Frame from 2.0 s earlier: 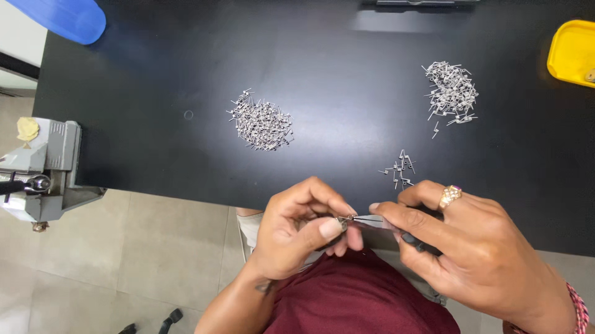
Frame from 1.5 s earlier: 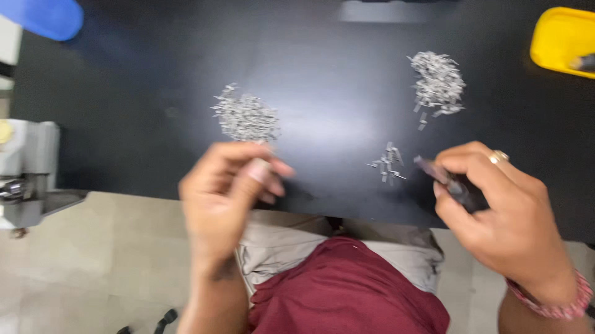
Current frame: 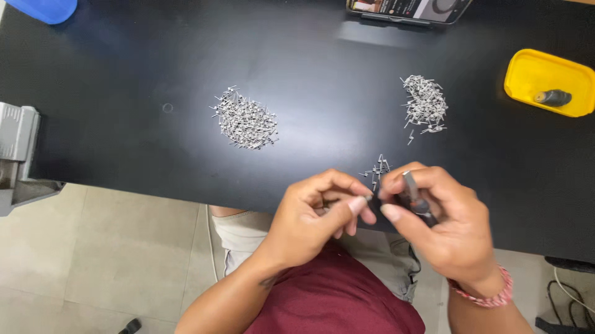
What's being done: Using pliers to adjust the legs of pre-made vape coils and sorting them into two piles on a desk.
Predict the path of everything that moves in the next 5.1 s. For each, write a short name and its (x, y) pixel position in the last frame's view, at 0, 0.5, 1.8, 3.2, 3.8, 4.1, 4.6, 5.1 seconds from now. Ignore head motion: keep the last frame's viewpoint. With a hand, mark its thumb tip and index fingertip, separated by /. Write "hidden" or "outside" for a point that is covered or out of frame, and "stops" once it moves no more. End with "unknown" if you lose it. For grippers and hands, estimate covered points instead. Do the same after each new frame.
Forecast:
black-handled pliers: (416, 199) (379, 196) (377, 209) (385, 207) (410, 191) (380, 189) (406, 190) (402, 197)
black-handled coil jig: (340, 215) (320, 217) (310, 230) (317, 217) (211, 164) (232, 164) (326, 215) (321, 217)
small wire vape coil: (370, 197) (347, 179) (339, 193) (336, 192) hidden hidden hidden hidden
small wire vape coil: hidden hidden hidden hidden hidden hidden (365, 202) (346, 186)
left hand: (361, 201)/(363, 194) (336, 184)/(341, 182) (335, 206)/(323, 201) (326, 197)/(333, 193) (231, 149)/(218, 99) (250, 157)/(249, 134) (357, 210)/(357, 206) (338, 191)/(342, 187)
right hand: (388, 207)/(396, 194) (386, 204)/(369, 184) (384, 213)/(361, 199) (393, 213)/(374, 195) (407, 197)/(400, 182) (390, 194)/(379, 185) (374, 202)/(390, 198) (382, 204)/(379, 189)

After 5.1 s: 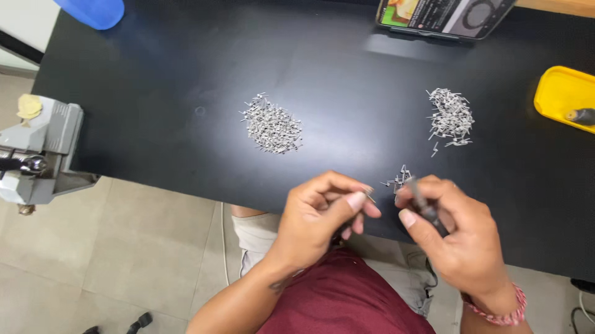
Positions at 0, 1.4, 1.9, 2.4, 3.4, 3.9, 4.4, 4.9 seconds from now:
black-handled pliers: (425, 208) (400, 215) (397, 218) (402, 221) (432, 205) (396, 199) (437, 199) (430, 209)
black-handled coil jig: (343, 223) (332, 218) (331, 213) (339, 223) (293, 202) (277, 175) (357, 224) (359, 224)
small wire vape coil: (369, 194) (364, 193) (359, 197) (369, 198) (311, 168) hidden hidden hidden
left hand: (361, 199)/(366, 195) (355, 201)/(355, 195) (359, 203)/(354, 195) (365, 212)/(362, 202) (304, 177)/(307, 168) (296, 170)/(296, 149) (384, 222)/(383, 208) (383, 221)/(381, 205)
right hand: (403, 214)/(401, 199) (401, 222)/(383, 199) (397, 225)/(379, 204) (404, 228)/(386, 206) (429, 215)/(426, 201) (404, 206)/(395, 193) (402, 213)/(416, 203) (399, 217)/(410, 203)

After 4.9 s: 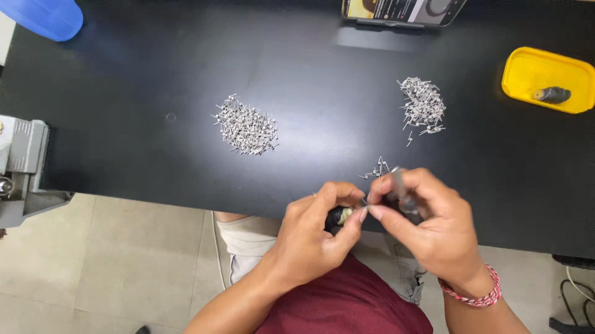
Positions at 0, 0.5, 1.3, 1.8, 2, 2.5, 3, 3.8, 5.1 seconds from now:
black-handled pliers: (404, 197) (377, 202) (375, 202) (373, 214) (373, 212) (369, 222) (390, 207) (357, 178) (400, 187)
black-handled coil jig: (337, 218) (314, 222) (306, 205) (310, 230) (305, 214) (312, 235) (295, 219) (273, 185) (324, 216)
small wire vape coil: (366, 206) (338, 183) (337, 182) (336, 198) (335, 195) (330, 215) (313, 193) hidden hidden
left hand: (360, 213)/(357, 197) (328, 188)/(335, 186) (334, 193)/(331, 176) (330, 208)/(323, 205) (336, 204)/(329, 198) (324, 215)/(335, 205) (302, 201)/(309, 195) (288, 184)/(289, 165) (341, 189)/(342, 185)
right hand: (375, 207)/(385, 193) (378, 206)/(363, 188) (377, 212)/(363, 191) (377, 219)/(358, 203) (379, 218)/(359, 201) (375, 227)/(358, 212) (393, 216)/(376, 202) (371, 180)/(357, 175) (375, 195)/(374, 182)

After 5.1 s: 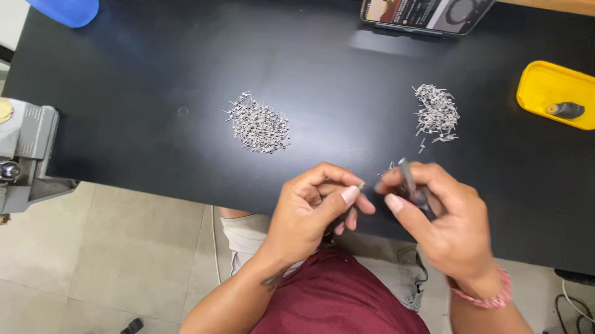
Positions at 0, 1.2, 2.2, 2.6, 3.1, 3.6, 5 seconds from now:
black-handled pliers: (415, 193) (384, 204) (388, 213) (389, 208) (381, 224) (444, 193) (435, 206)
black-handled coil jig: (337, 217) (316, 201) (329, 223) (318, 209) (308, 220) (260, 187) (357, 218)
small wire vape coil: (362, 186) (345, 183) (350, 194) (340, 195) (344, 218) hidden hidden
left hand: (356, 192)/(357, 187) (350, 193)/(341, 178) (343, 201)/(342, 200) (340, 202)/(336, 183) (339, 218)/(339, 218) (285, 172)/(276, 165) (385, 215)/(380, 205)
right hand: (389, 200)/(388, 186) (385, 209)/(373, 194) (393, 217)/(374, 200) (397, 215)/(379, 193) (387, 224)/(366, 209) (437, 197)/(433, 187) (403, 208)/(412, 201)

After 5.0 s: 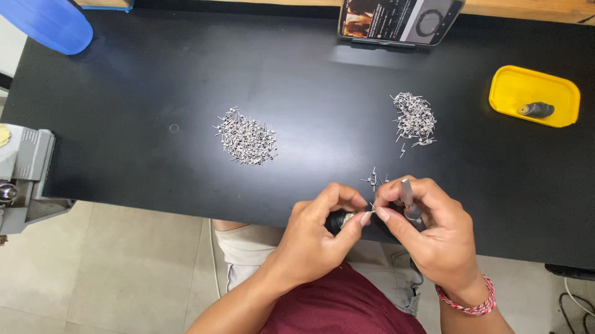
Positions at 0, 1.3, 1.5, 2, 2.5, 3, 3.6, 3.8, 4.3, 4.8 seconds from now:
black-handled pliers: (410, 206) (374, 205) (367, 201) (374, 204) (367, 204) (358, 215) (360, 222) (364, 218) (396, 204) (392, 185)
black-handled coil jig: (338, 221) (309, 221) (310, 222) (309, 223) (304, 205) (292, 205) (302, 241) (304, 230) (287, 221) (232, 180)
small wire vape coil: (373, 210) (331, 184) (333, 186) (329, 187) (331, 186) (324, 198) (324, 209) (327, 205) (308, 188) hidden
left hand: (365, 217)/(360, 207) (322, 191)/(328, 188) (323, 191)/(329, 190) (321, 193)/(326, 193) (330, 202)/(335, 183) (316, 190)/(318, 200) (321, 218)/(309, 215) (320, 213)/(319, 209) (297, 196)/(302, 189) (250, 171)/(235, 127)
right hand: (382, 209)/(389, 202) (370, 211)/(360, 193) (366, 202)/(356, 186) (368, 210)/(355, 194) (367, 210)/(355, 193) (360, 221)/(347, 203) (368, 224)/(346, 210) (370, 222)/(349, 209) (391, 207)/(386, 196) (401, 188)/(389, 180)

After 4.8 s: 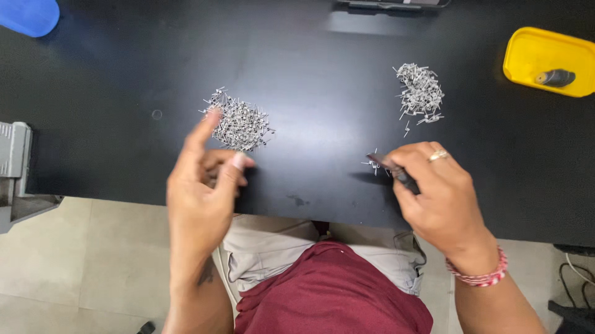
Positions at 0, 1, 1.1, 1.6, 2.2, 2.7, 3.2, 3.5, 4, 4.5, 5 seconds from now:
black-handled pliers: (393, 170) (419, 179) (422, 174) (412, 183) (402, 193) (375, 191) (375, 201) (372, 196) (371, 194) (376, 204) (373, 199)
black-handled coil jig: (219, 172) (334, 210) (334, 211) (331, 214) (329, 213) (310, 221) (311, 223) (310, 221) (303, 200) (308, 231) (307, 203)
small wire vape coil: hidden (373, 188) (374, 190) (368, 198) (365, 197) (335, 178) (336, 182) (334, 180) (332, 175) (335, 189) (331, 184)
left hand: (239, 161)/(219, 113) (359, 196)/(372, 192) (362, 198)/(366, 196) (361, 203)/(355, 196) (360, 203)/(356, 189) (325, 186)/(329, 182) (327, 187)/(332, 186) (325, 187)/(331, 186) (330, 190)/(330, 168) (328, 205)/(322, 201) (330, 201)/(326, 187)
right hand: (403, 172)/(390, 164) (382, 186)/(395, 177) (381, 188)/(399, 180) (373, 195)/(391, 188) (373, 200)/(381, 189) (378, 195)/(364, 179) (368, 208)/(358, 192) (372, 199)/(356, 185) (373, 204)/(361, 185) (377, 206)/(359, 193) (373, 205)/(355, 189)

